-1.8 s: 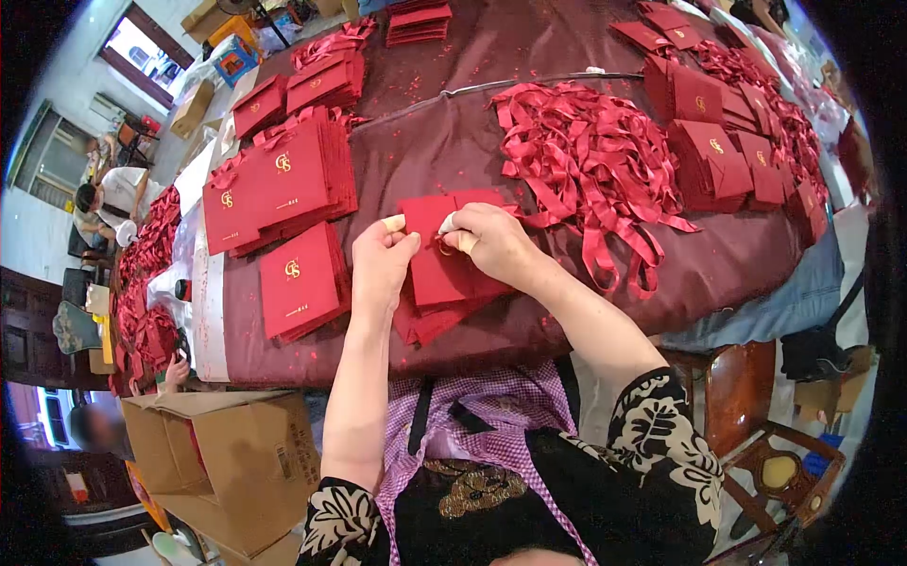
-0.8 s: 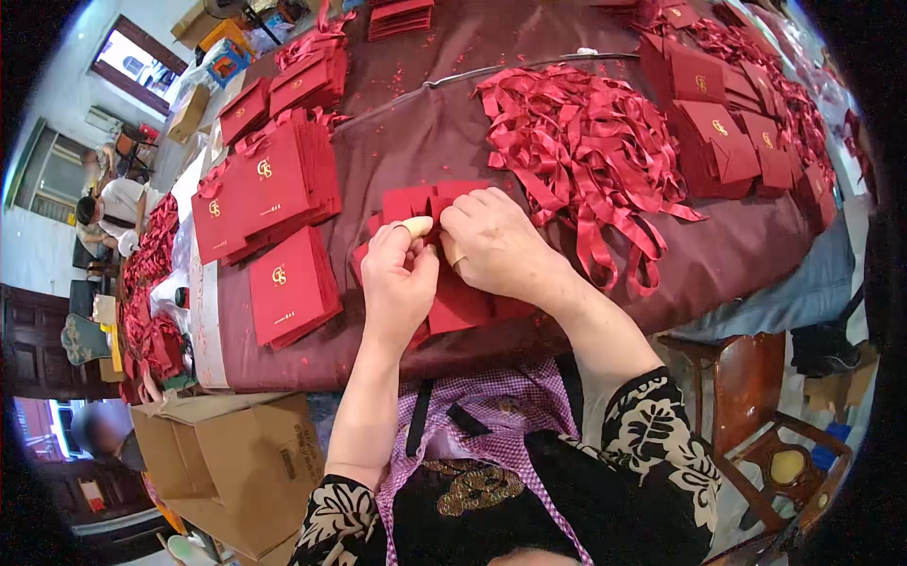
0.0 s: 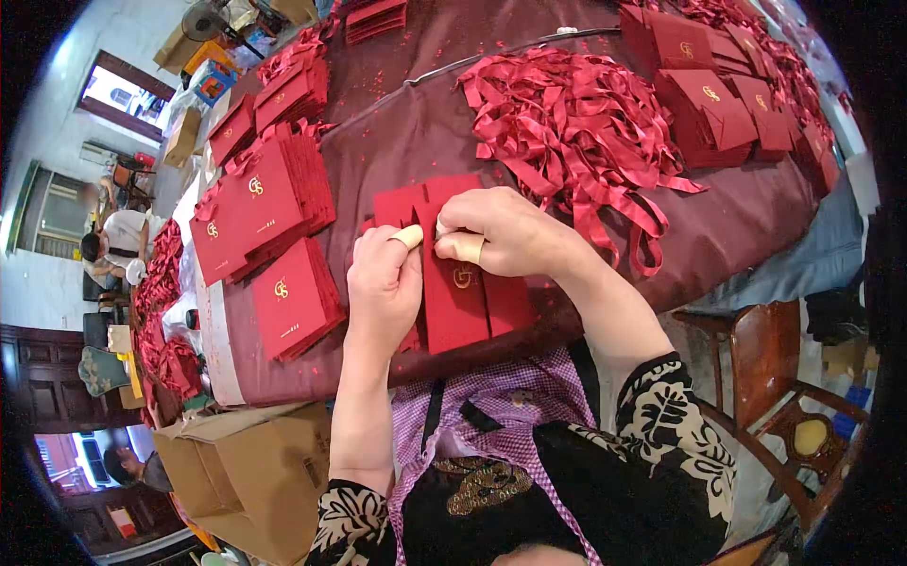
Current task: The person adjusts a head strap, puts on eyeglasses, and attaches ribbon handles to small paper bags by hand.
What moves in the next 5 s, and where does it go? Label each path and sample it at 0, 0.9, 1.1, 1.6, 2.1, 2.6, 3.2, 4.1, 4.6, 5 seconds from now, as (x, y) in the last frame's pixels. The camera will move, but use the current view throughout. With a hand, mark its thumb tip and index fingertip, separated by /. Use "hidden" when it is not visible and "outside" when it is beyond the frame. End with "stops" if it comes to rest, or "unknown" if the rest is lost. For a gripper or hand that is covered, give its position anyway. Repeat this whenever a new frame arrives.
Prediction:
red paper bag with gold logo: (471, 269) (467, 273) (464, 272) (396, 240) (414, 238) (427, 244) (424, 240) (431, 242) stops
red satin ribbon: hidden (483, 253) (487, 243) (398, 201) (408, 203) (419, 162) (405, 223) (414, 206) stops
left hand: (413, 250)/(415, 238) (324, 243)/(308, 228) (403, 273)/(390, 256) (340, 253)/(342, 253) (355, 265)/(358, 253) (363, 268)/(363, 248) (372, 271)/(372, 243) (390, 281)/(386, 248) (394, 282)/(392, 250) (400, 283)/(398, 253)
right hand: (444, 251)/(454, 238) (447, 200)/(441, 189) (447, 197)/(439, 185) (466, 208)/(461, 181) (466, 202)/(471, 191) (512, 138)/(480, 100) (427, 220)/(414, 217) (422, 276)/(424, 266) (423, 271)/(427, 265) (426, 272)/(432, 269)

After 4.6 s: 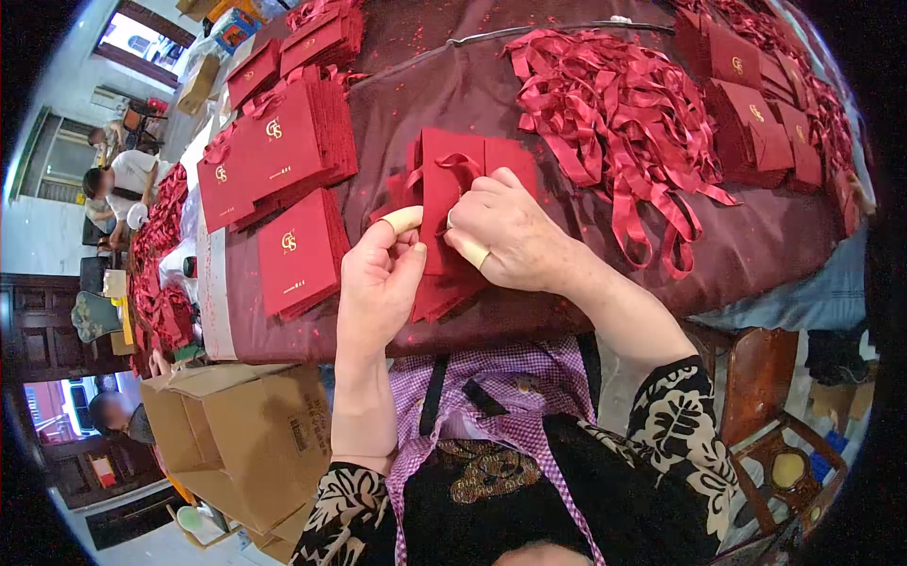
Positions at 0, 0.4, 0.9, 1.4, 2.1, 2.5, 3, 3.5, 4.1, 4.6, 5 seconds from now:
red paper bag with gold logo: (473, 209) (475, 212) (472, 201) (471, 202) (485, 208) (475, 210) (501, 262) (510, 292) (514, 294) (449, 237) (455, 226)
red satin ribbon: (459, 168) (462, 170) (455, 165) (456, 165) (473, 171) (465, 167) (497, 270) (398, 230) (477, 243) (404, 230) (403, 224)
left hand: (423, 247)/(426, 211) (429, 249)/(431, 216) (415, 235)/(415, 205) (420, 242)/(422, 209) (438, 246)/(444, 221) (432, 251)/(437, 229) (446, 259)/(447, 254) (320, 203)/(333, 198) (452, 263)/(446, 233) (370, 219)/(376, 202) (374, 224)/(383, 216)
right hand: (456, 239)/(463, 232) (459, 240)/(468, 238) (458, 235)/(469, 226) (455, 240)/(464, 232) (462, 244)/(474, 241) (461, 247)/(472, 237) (469, 247)/(457, 205) (486, 252)/(501, 235) (478, 217)/(468, 228) (545, 128)/(535, 120) (541, 90)/(527, 81)

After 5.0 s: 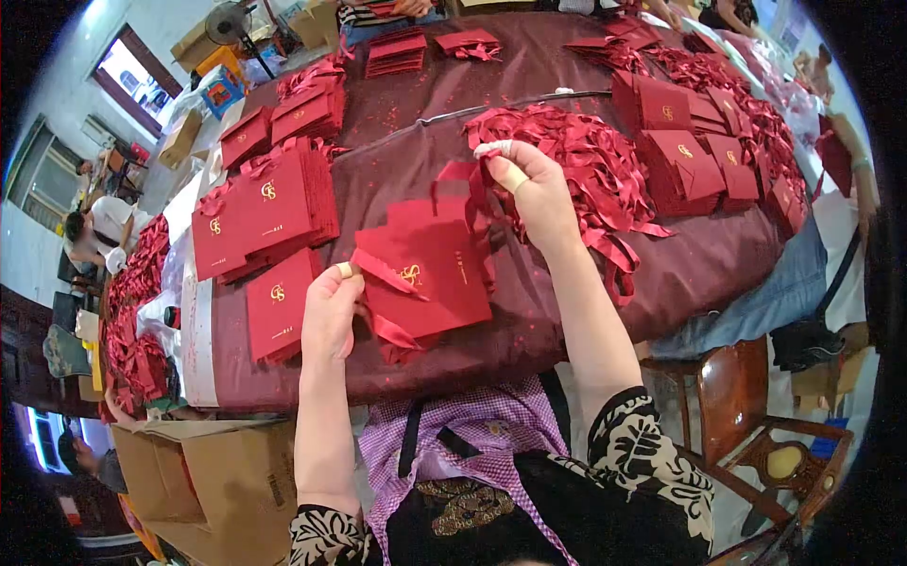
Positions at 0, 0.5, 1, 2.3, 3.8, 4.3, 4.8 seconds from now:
red paper bag with gold logo: (425, 276) (422, 278) (424, 275) (421, 292) (429, 318) (431, 329) (432, 338)
red satin ribbon: (383, 275) (387, 268) (393, 278) (359, 248) (361, 261) (359, 275) (366, 281)
red satin ribbon: (463, 177) (472, 208) (493, 246) (496, 254) (399, 296) (407, 294) (516, 305)
left hand: (358, 274)/(366, 268) (367, 293)/(339, 243) (368, 273)/(374, 251) (383, 280)/(383, 261) (381, 304)/(380, 284) (375, 309)/(379, 290) (384, 315)/(387, 295)
right hand: (489, 161)/(479, 156) (527, 171)/(503, 156) (471, 193)/(466, 191) (406, 271)/(416, 265) (404, 302)/(420, 305) (418, 299)/(432, 299) (427, 312)/(439, 312)

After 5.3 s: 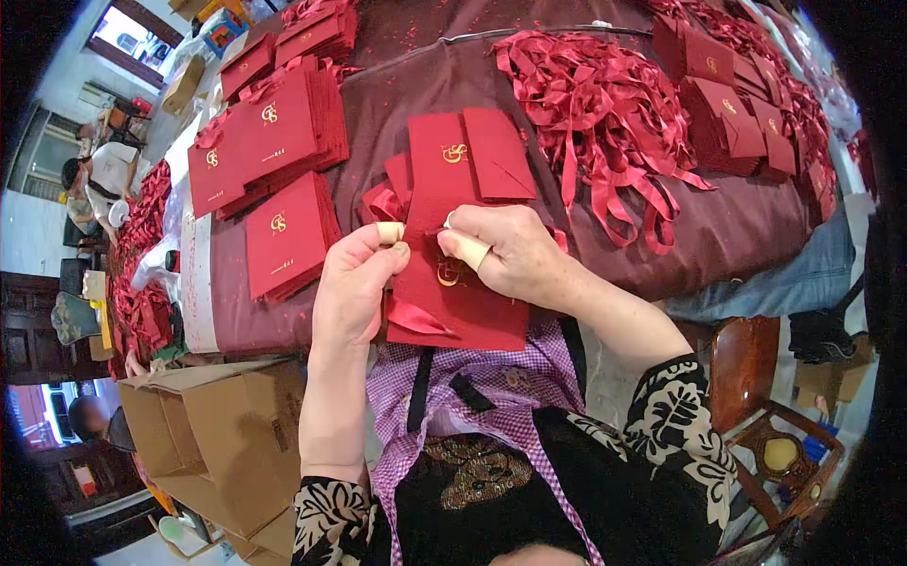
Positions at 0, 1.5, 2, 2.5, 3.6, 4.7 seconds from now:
red paper bag with gold logo: (461, 276) (465, 271) (463, 279) (467, 275) (480, 282) (466, 267)
red satin ribbon: (381, 204) (380, 204) (380, 205) (381, 207) (414, 211) (402, 249)
red satin ribbon: (558, 241) (566, 243) (562, 244) (562, 244) hidden (434, 218)
left hand: (400, 247)/(406, 228) (408, 250)/(406, 225) (406, 252)/(412, 221) (416, 254)/(420, 223) (437, 266)/(443, 243) (331, 231)/(330, 192)
right hand: (445, 239)/(462, 242) (445, 241)/(465, 244) (447, 251)/(466, 251) (444, 247)/(464, 249) (465, 269)/(480, 267) (507, 218)/(506, 198)

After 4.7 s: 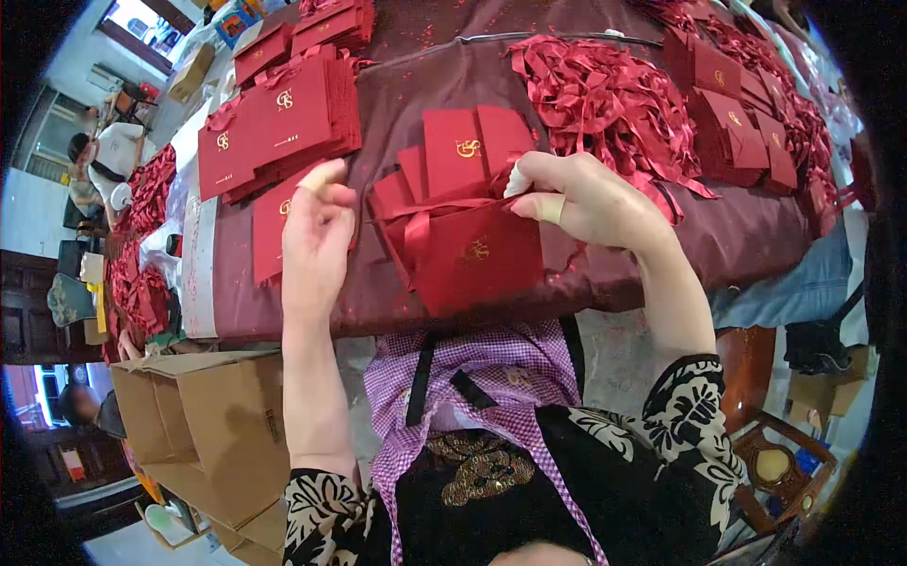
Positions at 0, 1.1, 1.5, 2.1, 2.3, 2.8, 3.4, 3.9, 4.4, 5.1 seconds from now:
red paper bag with gold logo: (479, 256) (486, 257) (500, 262) (501, 249) (502, 250) (487, 226) (478, 201) (481, 205) (488, 213) (500, 209)
red satin ribbon: (417, 235) (442, 235) (456, 246) (422, 200) (430, 183) (449, 149) (411, 152) (410, 158) (418, 162) (434, 163)
red satin ribbon: (451, 207) (457, 201) (481, 203) (473, 191) (486, 179) (527, 144) (511, 137) (480, 189) (474, 182) (490, 183)
left hand: (346, 214)/(348, 175) (408, 212)/(402, 176) (431, 241)/(460, 210) (389, 190)/(382, 179) (456, 234)/(441, 218) (433, 216)/(422, 222) (416, 219)/(429, 207) (418, 229)/(427, 212) (430, 233)/(440, 213) (434, 236)/(438, 218)
right hand: (521, 210)/(521, 191) (510, 197)/(515, 184) (511, 198)/(514, 187) (522, 184)/(524, 171) (513, 184)/(512, 176) (642, 130)/(601, 118) (574, 201)/(574, 179) (505, 244)/(496, 233) (461, 249)/(483, 249) (460, 245)/(474, 249)

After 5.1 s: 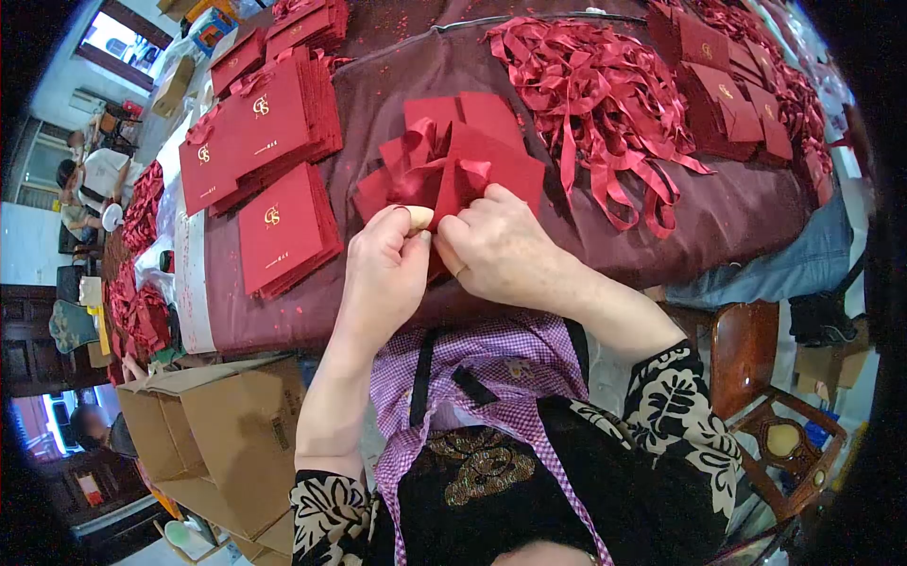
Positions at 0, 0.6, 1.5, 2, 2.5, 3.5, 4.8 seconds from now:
red paper bag with gold logo: (486, 201) (493, 220) (497, 340) (474, 318) (464, 293) outside (439, 46)
red satin ribbon: (414, 158) (429, 167) hidden hidden (414, 242) hidden (407, 10)
red satin ribbon: (473, 174) (485, 186) (469, 315) (441, 236) (463, 250) hidden (431, 14)
red paper bag with gold logo: (461, 116) (461, 116) (461, 116) (461, 116) (461, 116) (461, 116) (444, 201)
left hand: (419, 234)/(422, 215) (432, 256)/(439, 246) (406, 265)/(416, 267) (397, 317)/(410, 271) (427, 297)/(435, 269) (337, 195)/(343, 177) (386, 189)/(380, 172)
right hand: (448, 241)/(462, 245) (479, 272)/(488, 245) (505, 318)/(510, 313) (488, 259)/(488, 245) (451, 200)/(480, 192) outside (582, 199)/(563, 186)

